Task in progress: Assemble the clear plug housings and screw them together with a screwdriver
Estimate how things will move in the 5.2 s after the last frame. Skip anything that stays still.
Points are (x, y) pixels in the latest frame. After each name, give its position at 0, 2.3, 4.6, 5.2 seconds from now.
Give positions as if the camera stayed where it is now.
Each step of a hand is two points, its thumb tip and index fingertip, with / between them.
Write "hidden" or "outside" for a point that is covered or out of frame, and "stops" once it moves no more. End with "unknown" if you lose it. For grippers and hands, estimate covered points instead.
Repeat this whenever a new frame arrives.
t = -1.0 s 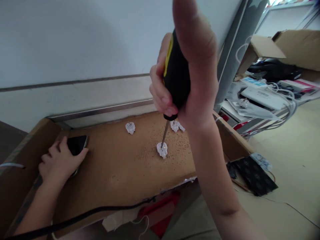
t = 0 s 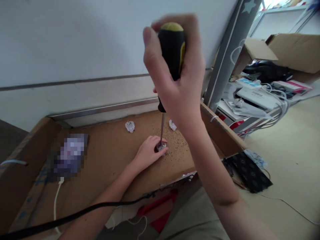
black and yellow screwdriver: (169, 73) hidden hidden (179, 93)
left hand: (167, 148)/(166, 143) (161, 147)/(161, 143) (162, 152)/(159, 138) (162, 151)/(159, 137)

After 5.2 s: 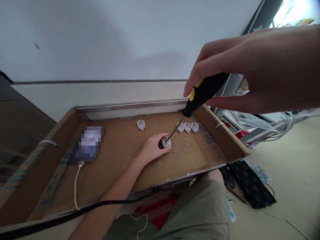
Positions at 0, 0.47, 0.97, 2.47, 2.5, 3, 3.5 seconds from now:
black and yellow screwdriver: (200, 95) (199, 96) (200, 96) (198, 101) (198, 101) (189, 98) (186, 90)
right hand: (209, 102)/(188, 93) (207, 104)/(189, 97) (212, 101)/(190, 98) (210, 101)/(190, 101) (210, 101)/(191, 101) (178, 89)/(189, 84) (185, 96)/(174, 82)

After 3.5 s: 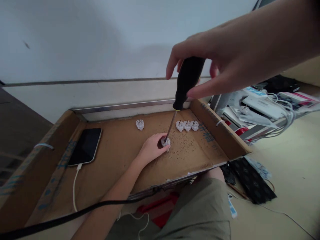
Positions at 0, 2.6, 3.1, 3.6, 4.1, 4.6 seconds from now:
black and yellow screwdriver: (184, 88) hidden hidden hidden (195, 142) (192, 145)
white plug insert: (166, 143) (165, 143) (158, 137) (151, 131) (157, 136) (160, 145)
left hand: (168, 146)/(168, 136) (170, 151)/(168, 134) (154, 136)/(159, 127) (153, 129)/(149, 125) (159, 136)/(157, 131) (153, 144)/(154, 136)

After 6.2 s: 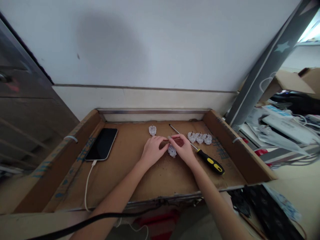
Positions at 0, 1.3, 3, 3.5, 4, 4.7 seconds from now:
black and yellow screwdriver: (206, 159) (202, 156) (252, 170) hidden hidden (229, 111)
left hand: (168, 144)/(168, 143) (174, 153)/(174, 148) (182, 161)/(181, 159) stops
right hand: (172, 139)/(171, 138) (192, 158)/(195, 150) outside/(279, 172) unknown

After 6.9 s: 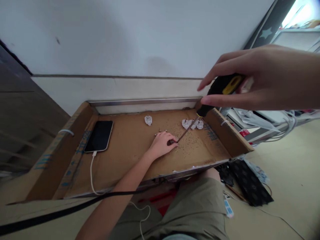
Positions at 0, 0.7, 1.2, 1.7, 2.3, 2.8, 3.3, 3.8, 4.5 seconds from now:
black and yellow screwdriver: (214, 97) (217, 101) (219, 102) (221, 104) (219, 103) (220, 98) (207, 102) (203, 101) (202, 98)
right hand: (207, 102)/(202, 94) (222, 110)/(204, 87) (225, 115)/(208, 85) (228, 111)/(222, 93) (224, 108)/(219, 98) (222, 101)/(221, 90) (200, 93)/(203, 95) (194, 91)/(196, 92) (196, 94)/(184, 90)

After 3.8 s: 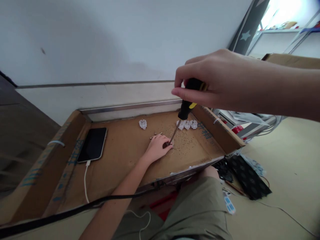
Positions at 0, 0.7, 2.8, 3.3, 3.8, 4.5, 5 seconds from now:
black and yellow screwdriver: (188, 103) (187, 101) (201, 95) (198, 104) (195, 101) (197, 101) (223, 97)
left hand: (173, 146)/(170, 146) (173, 146)/(170, 145) (172, 146)/(171, 146) (172, 145)/(171, 146) (173, 145)/(172, 145) (171, 145)/(169, 145) (153, 130)/(152, 131)
right hand: (177, 95)/(182, 95) (181, 97)/(170, 93) (209, 101)/(201, 85) (205, 109)/(198, 96) (201, 107)/(194, 95) (201, 106)/(196, 91) (226, 104)/(232, 86)

